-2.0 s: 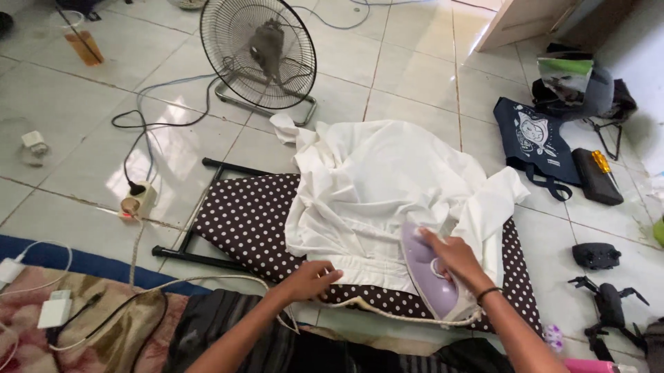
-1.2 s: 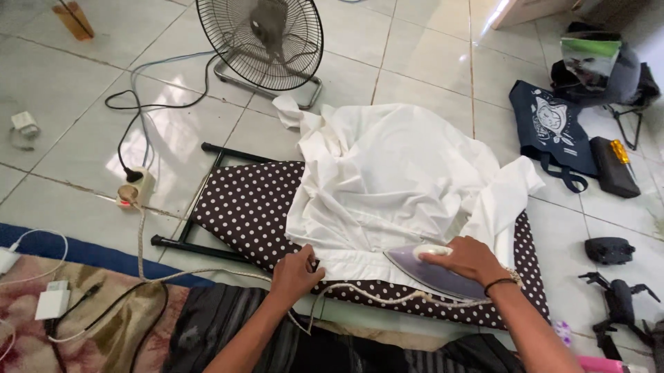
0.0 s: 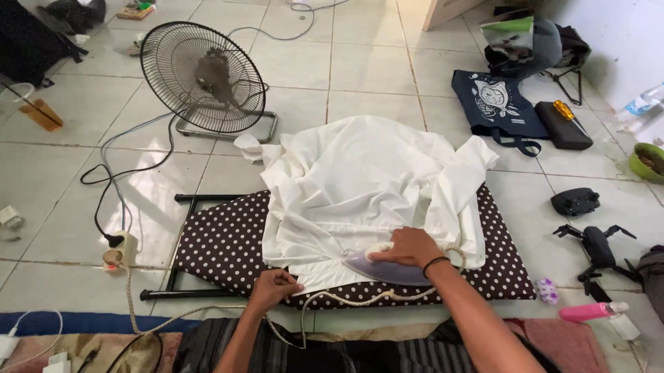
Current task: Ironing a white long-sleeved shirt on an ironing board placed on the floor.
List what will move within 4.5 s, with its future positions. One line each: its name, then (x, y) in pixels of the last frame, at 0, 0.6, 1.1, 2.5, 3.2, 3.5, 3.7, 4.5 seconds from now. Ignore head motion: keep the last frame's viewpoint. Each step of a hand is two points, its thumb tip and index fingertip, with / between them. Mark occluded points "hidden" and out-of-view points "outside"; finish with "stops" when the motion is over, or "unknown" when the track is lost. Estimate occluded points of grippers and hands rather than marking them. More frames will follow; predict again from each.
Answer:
purple and white corded iron: (392, 266) (372, 267) (417, 265) (411, 271) (382, 272) (427, 270) (450, 271) (376, 266)
left hand: (302, 286)/(294, 285) (298, 284)/(293, 282) (302, 282)/(293, 284) (302, 271)/(289, 267) stops
right hand: (370, 259)/(403, 252) (348, 264)/(376, 253) (398, 260)/(428, 254) (388, 267)/(419, 260) (360, 270)/(389, 258) (400, 264)/(425, 257) (426, 258)/(457, 255) (354, 255)/(382, 252)

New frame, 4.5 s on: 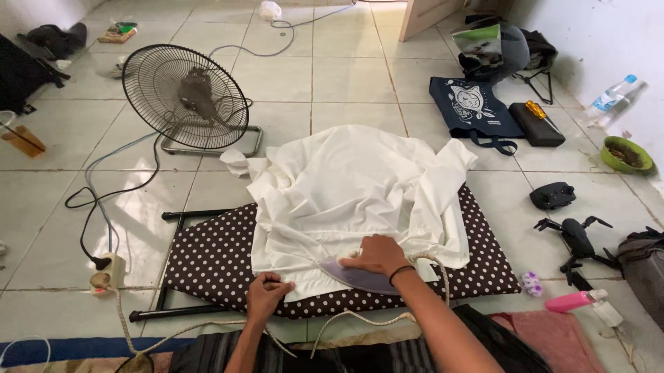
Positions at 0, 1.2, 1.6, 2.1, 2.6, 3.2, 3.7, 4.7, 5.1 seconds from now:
purple and white corded iron: (365, 274) (332, 285) (336, 285) (353, 284) (315, 296) (382, 282) (372, 281) (412, 278) (414, 281)
left hand: (292, 285)/(279, 280) (267, 271)/(263, 270) (265, 269)/(261, 272) (267, 270)/(260, 277) (266, 269)/(260, 276) (266, 270)/(261, 277) (289, 284)/(273, 290) (281, 287)/(281, 278) (288, 298)/(283, 292)
right hand: (342, 264)/(371, 259) (310, 282)/(338, 270) (311, 283)/(339, 269) (329, 281)/(357, 268) (294, 299)/(322, 281) (357, 275)/(386, 267) (346, 271)/(375, 262) (388, 262)/(419, 264) (391, 259)/(422, 269)

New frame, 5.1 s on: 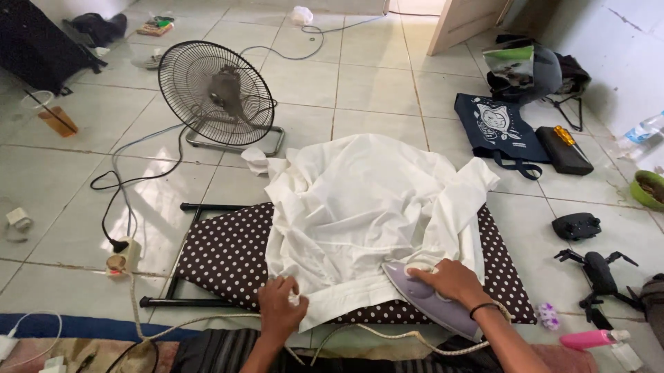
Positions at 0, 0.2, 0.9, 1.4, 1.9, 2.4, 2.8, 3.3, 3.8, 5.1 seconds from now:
purple and white corded iron: (432, 297) (420, 295) (382, 281) (419, 281) (418, 277) (418, 267) (427, 288) (407, 265) (407, 287) (351, 268)
left hand: (303, 298)/(298, 292) (335, 288)/(338, 272) (336, 308)/(341, 299) (327, 308)/(339, 302) (325, 308)/(339, 301) (328, 307)/(341, 301) (330, 305)/(339, 299) (336, 311)/(340, 301) (312, 269)/(302, 264) (293, 249)/(288, 251)
right hand: (410, 272)/(440, 286) (397, 268)/(426, 282) (361, 251)/(388, 265) (399, 254)/(428, 272) (403, 248)/(428, 264) (400, 231)/(422, 249) (407, 252)/(428, 273) (390, 231)/(410, 248) (386, 258)/(411, 282) (324, 254)/(351, 255)

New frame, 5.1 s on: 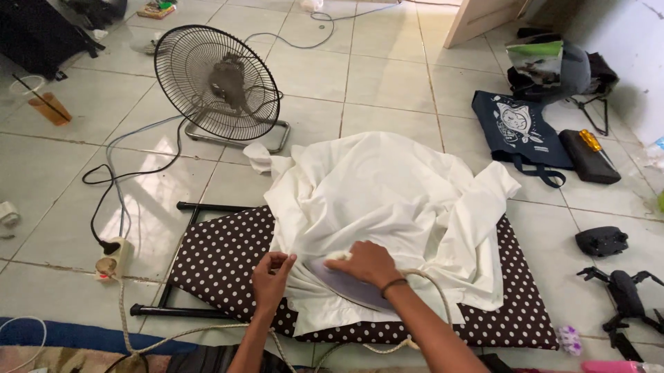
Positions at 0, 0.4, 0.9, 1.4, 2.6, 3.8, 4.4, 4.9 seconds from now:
purple and white corded iron: (355, 282) (371, 283) (378, 287) (354, 277) (376, 284) (446, 298) (448, 307) (450, 311)
left hand: (293, 257)/(288, 258) (292, 284)/(279, 275) (300, 270)/(290, 281) (295, 272)/(290, 279) (297, 266)/(287, 276) (297, 262)/(289, 275) (293, 260)/(287, 270) (391, 231)/(375, 208)
right hand: (326, 266)/(356, 267) (344, 263)/(373, 264) (353, 276)/(381, 274) (328, 261)/(361, 262) (351, 268)/(376, 264) (427, 263)/(451, 285) (427, 272)/(453, 291) (428, 280)/(458, 306)

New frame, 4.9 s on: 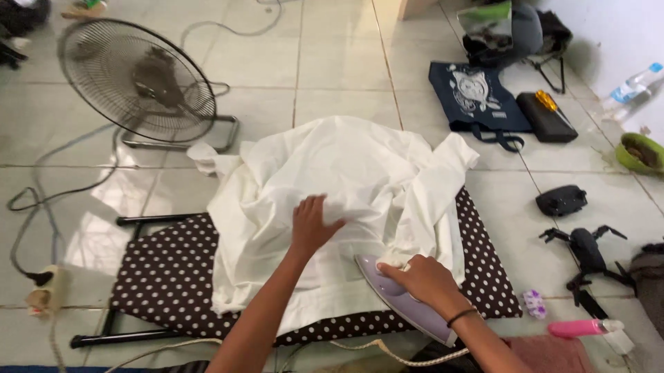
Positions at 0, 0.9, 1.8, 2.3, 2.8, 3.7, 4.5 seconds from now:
purple and white corded iron: (407, 296) (389, 285) (359, 278) (358, 285) (365, 292) (349, 283) (332, 282)
left hand: (344, 219)/(324, 197) (325, 193)/(316, 193) (303, 224)/(284, 227) (299, 221)/(282, 230) (296, 222)/(282, 226) (276, 214)/(270, 215) (267, 280)/(254, 278)
right hand: (382, 268)/(416, 288) (372, 243)/(386, 263) (338, 240)/(358, 264) (339, 244)/(361, 267) (345, 251)/(366, 275) (326, 245)/(350, 263) (304, 253)/(333, 263)

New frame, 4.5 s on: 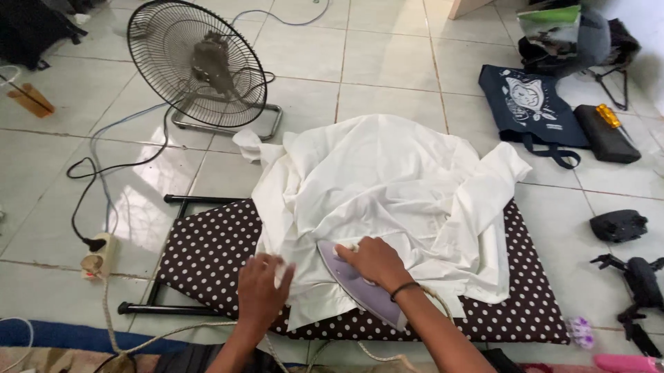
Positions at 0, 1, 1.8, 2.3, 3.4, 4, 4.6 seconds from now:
purple and white corded iron: (363, 282) (357, 276) (344, 286) (333, 276) (383, 288) (353, 265) (397, 291)
left hand: (299, 273)/(286, 269) (287, 288)/(268, 268) (284, 277)/(277, 276) (280, 283)/(285, 274) (274, 284)/(277, 268) (297, 239)/(286, 239) (296, 239)/(291, 238)
right hand: (338, 250)/(364, 263) (333, 262)/(360, 260) (315, 273)/(342, 269) (312, 266)/(321, 263) (369, 258)/(368, 248) (331, 227)/(357, 243) (379, 250)/(402, 274)

